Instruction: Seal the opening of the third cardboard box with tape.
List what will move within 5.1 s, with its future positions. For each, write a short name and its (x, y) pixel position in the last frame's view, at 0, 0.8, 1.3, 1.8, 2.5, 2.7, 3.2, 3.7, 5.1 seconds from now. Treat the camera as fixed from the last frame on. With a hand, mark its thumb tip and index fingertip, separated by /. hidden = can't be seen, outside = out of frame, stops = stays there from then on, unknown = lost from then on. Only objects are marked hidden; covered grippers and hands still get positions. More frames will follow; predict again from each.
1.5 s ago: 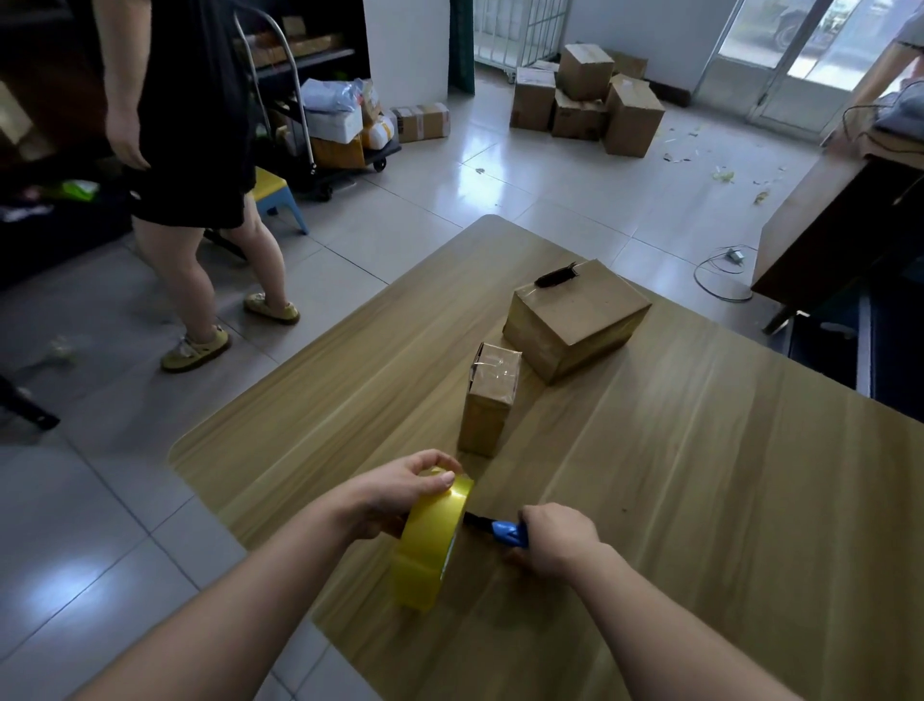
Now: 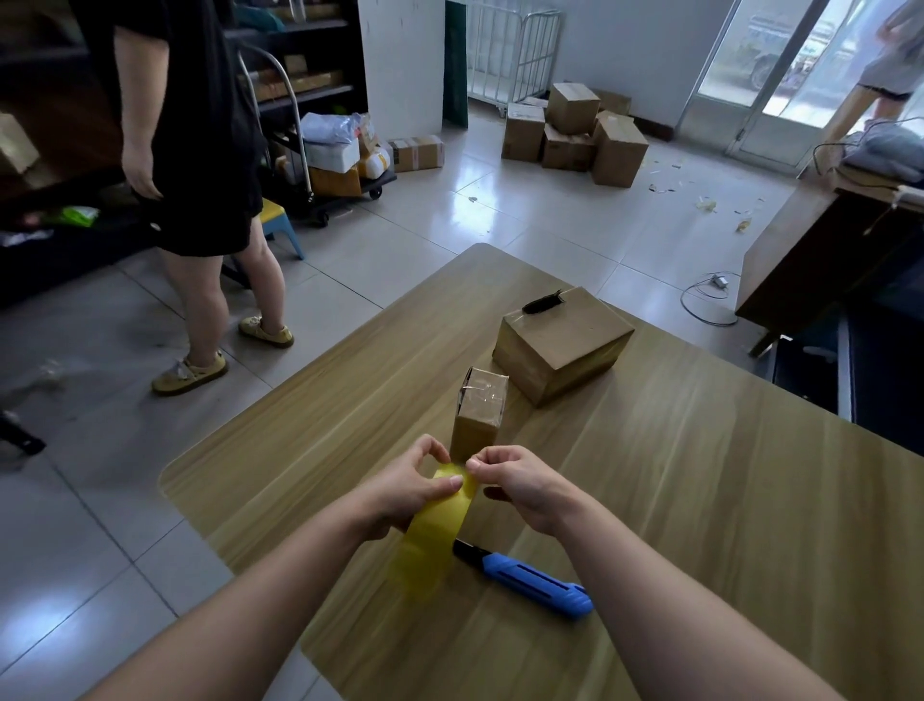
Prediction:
small cardboard box with white label: (479, 413) (479, 413) (479, 413) (479, 413) (479, 413) (475, 438) (487, 409) (522, 440) (506, 479)
yellowish packing tape roll: (433, 532) (430, 541) (436, 543) (428, 536) (414, 546) stops
left hand: (465, 478)/(454, 462) (458, 482)/(451, 474) (456, 485)/(456, 490) (394, 484)/(392, 490) (408, 424)/(413, 396) (507, 406)/(513, 357) (514, 430)/(515, 374) (515, 400)/(496, 366) (518, 429)/(508, 437)
right hand: (461, 465)/(464, 476) (456, 485)/(458, 494) (457, 484)/(462, 489) (470, 441)/(470, 454) (499, 410)/(504, 416) (503, 410)/(499, 415) (511, 411)/(504, 415) (547, 405)/(530, 419) (521, 428)/(522, 457)

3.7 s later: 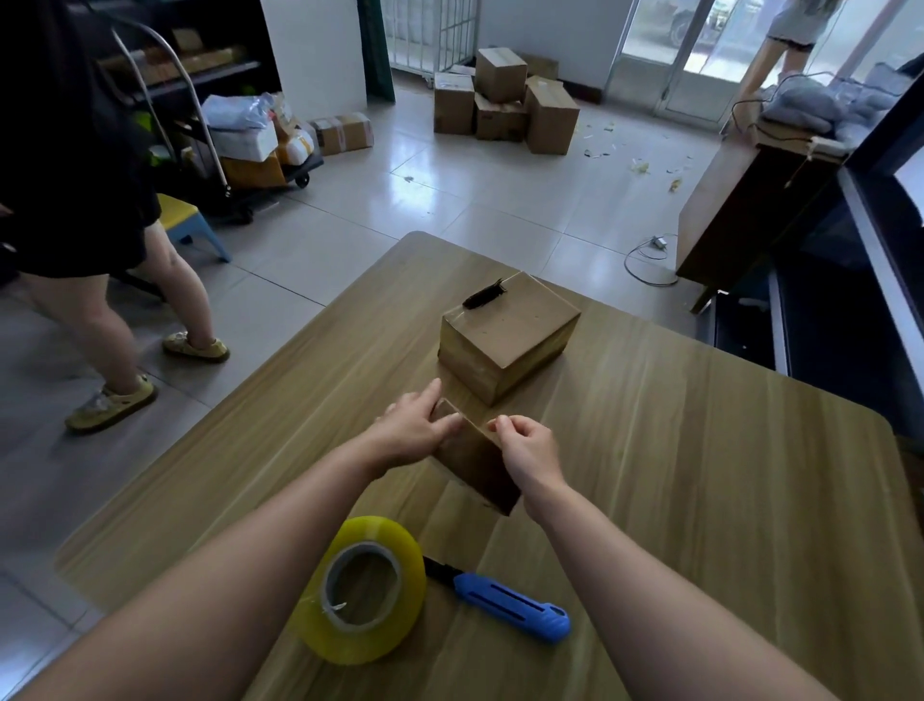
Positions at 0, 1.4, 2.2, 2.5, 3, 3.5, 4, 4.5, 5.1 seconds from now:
small cardboard box with white label: (474, 457) (462, 496) (470, 498) (469, 492) (473, 451) (475, 462) (482, 472) stops
left hand: (461, 413)/(438, 375) (468, 443)/(461, 448) (472, 445)/(454, 419) (442, 439)/(421, 440) (442, 424)/(435, 395) (453, 422)/(453, 413) (485, 437)/(478, 441) (470, 437)/(454, 438) (458, 427)/(442, 401)
right hand: (497, 413)/(480, 430) (473, 438)/(479, 466) (484, 436)/(484, 468) (506, 461)/(510, 475) (514, 418)/(520, 430) (504, 437)/(506, 435) (492, 426)/(491, 448) (494, 427)/(496, 452) (521, 436)/(512, 443)

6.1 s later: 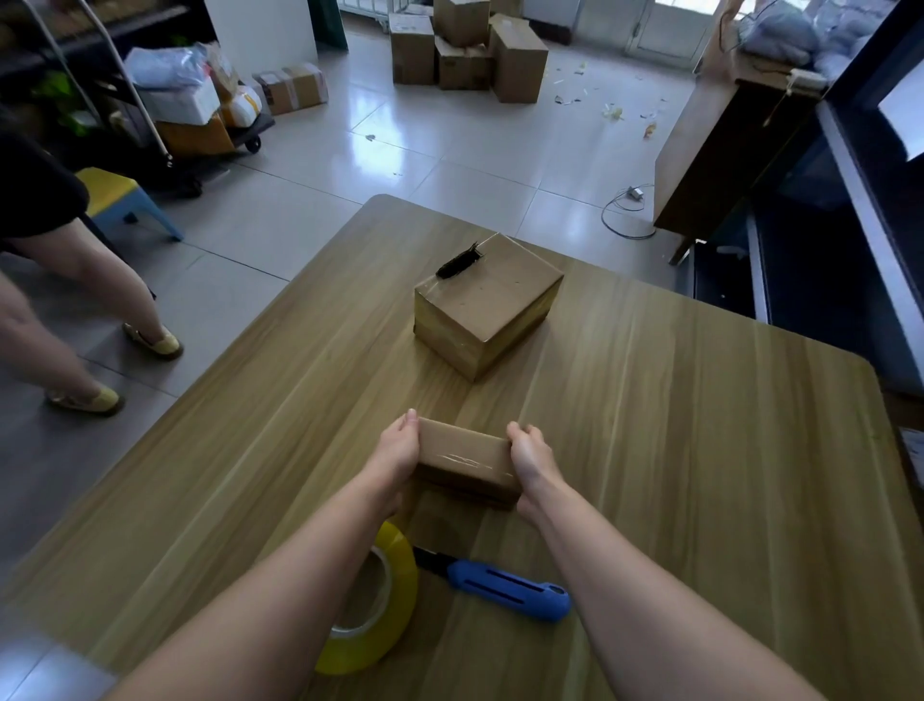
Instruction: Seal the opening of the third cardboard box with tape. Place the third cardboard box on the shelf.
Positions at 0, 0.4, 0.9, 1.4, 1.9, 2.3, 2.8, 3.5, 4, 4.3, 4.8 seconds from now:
small cardboard box with white label: (466, 461) (458, 462) (455, 425) (461, 418) (469, 426) (516, 398) (712, 414) hidden hidden hidden hidden
left hand: (413, 413)/(411, 419) (410, 400)/(404, 427) (411, 379)/(400, 382) (409, 364)/(397, 406) (423, 385)/(419, 422) (465, 366)/(467, 413) (644, 395)/(650, 423) unknown
right hand: (510, 427)/(524, 428) (502, 432)/(498, 439) (511, 407)/(510, 421) (507, 414)/(505, 411) (528, 386)/(513, 419) (569, 387)/(566, 394) (732, 421)/(735, 439) unknown

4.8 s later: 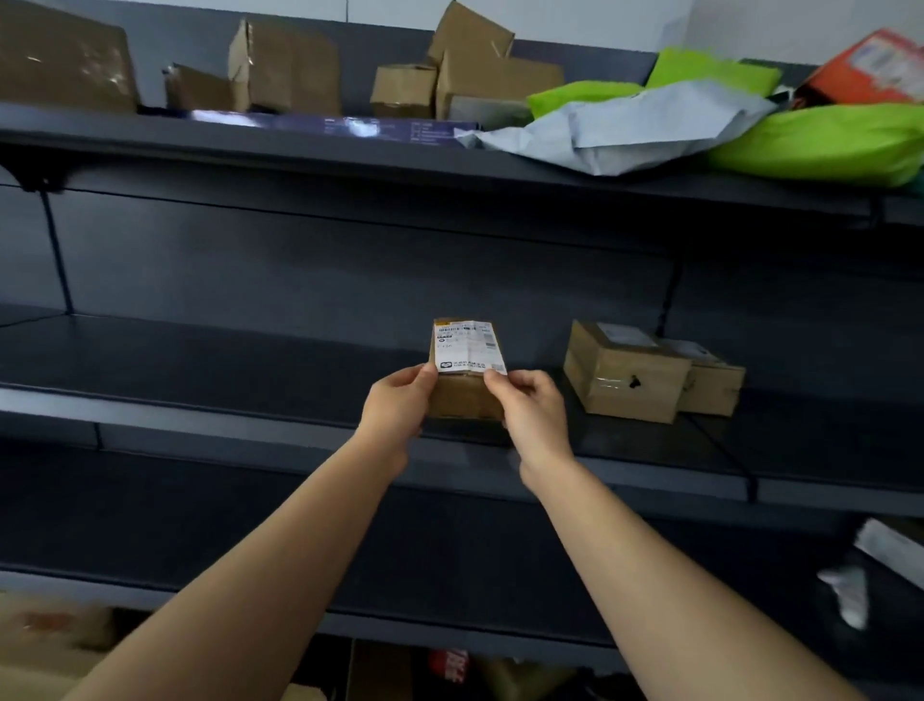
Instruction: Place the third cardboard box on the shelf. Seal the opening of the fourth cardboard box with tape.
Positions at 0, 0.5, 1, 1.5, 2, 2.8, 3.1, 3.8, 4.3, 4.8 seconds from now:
small cardboard box with white label: (468, 367) (543, 372) (556, 375) (555, 363) (549, 373) (549, 373) (549, 373) hidden hidden hidden
left hand: (430, 360)/(436, 360) (516, 358)/(514, 364) (532, 367)/(536, 377) (532, 381)/(544, 366) (489, 360)/(492, 353) (275, 399)/(283, 392) (119, 468)/(133, 454) outside unknown
right hand: (487, 369)/(498, 376) (563, 364)/(566, 373) (573, 378)/(573, 380) (564, 379)/(578, 375) (507, 368)/(512, 366) (328, 405)/(320, 404) (209, 445)/(203, 451) outside unknown

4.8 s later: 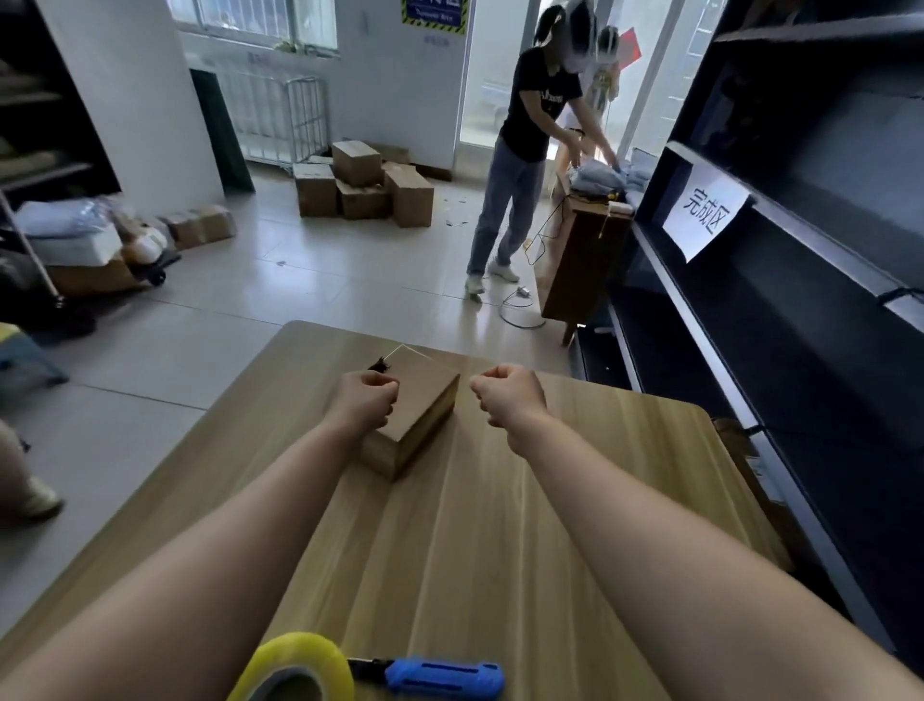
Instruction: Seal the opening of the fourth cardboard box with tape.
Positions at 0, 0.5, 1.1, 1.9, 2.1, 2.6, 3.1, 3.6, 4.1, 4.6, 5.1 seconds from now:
larger cardboard box with torn slit: (407, 409) (407, 409) (398, 411) (429, 512) (430, 524) (427, 528) (428, 528) (426, 526) (426, 526) (427, 522) (420, 545)
left hand: (392, 386)/(402, 390) (365, 387)/(345, 385) (383, 409)/(359, 393) (395, 439)/(397, 455) (399, 460)/(399, 464) (402, 466)/(401, 467) (407, 469)/(400, 469) (407, 468)/(400, 468) (395, 462)/(402, 466) (362, 458)/(363, 454) (317, 508)/(322, 508)
right hand: (473, 383)/(476, 387) (425, 381)/(429, 384) (427, 381)/(453, 370) (434, 448)/(449, 458) (436, 466)/(452, 473) (441, 469)/(453, 473) (448, 468)/(448, 472) (429, 466)/(450, 473) (437, 466)/(449, 474) (446, 454)/(450, 457) (398, 488)/(401, 489)

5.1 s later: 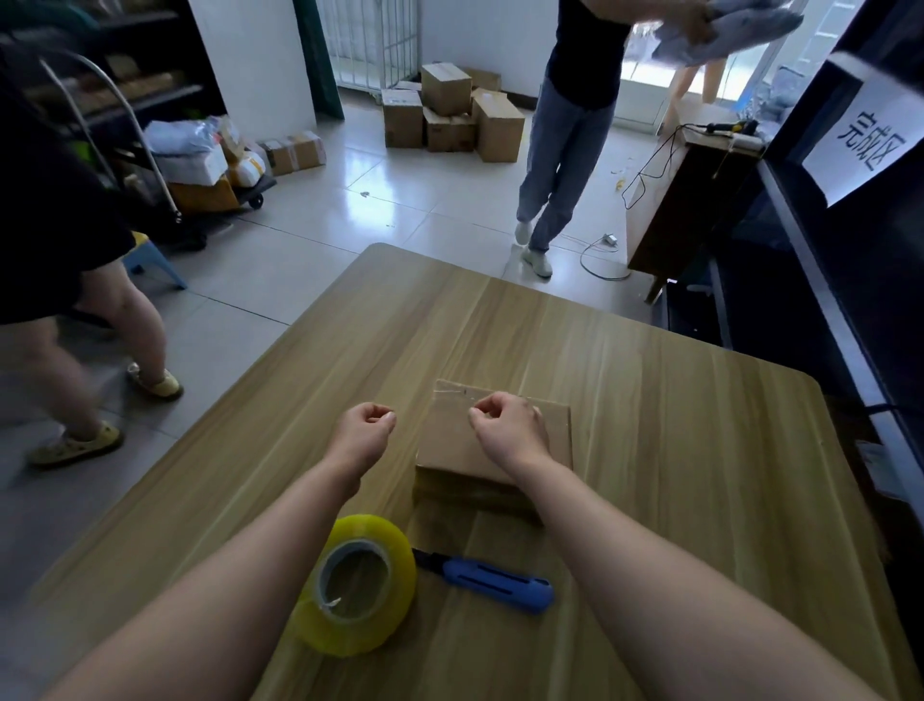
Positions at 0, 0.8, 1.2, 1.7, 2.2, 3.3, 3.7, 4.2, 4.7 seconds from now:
yellowish packing tape roll: (354, 584) (367, 572) (375, 565) (377, 566) (356, 529) (485, 457) (564, 428) (614, 434) (634, 430)
left hand: (392, 411)/(395, 413) (302, 582)/(315, 533) (293, 590)/(313, 540) (292, 559)/(300, 551) (276, 491)/(283, 480) (356, 361)/(358, 367) (382, 341)/(385, 345) (423, 351)/(425, 355) (428, 361)/(431, 365)
right hand: (469, 405)/(471, 407) (325, 563)/(341, 554) (304, 634)/(326, 588) (331, 637)/(336, 605) (291, 504)/(331, 512) (420, 393)/(481, 391) (495, 371)/(546, 373) (562, 372)/(609, 382) (586, 365)/(624, 386)

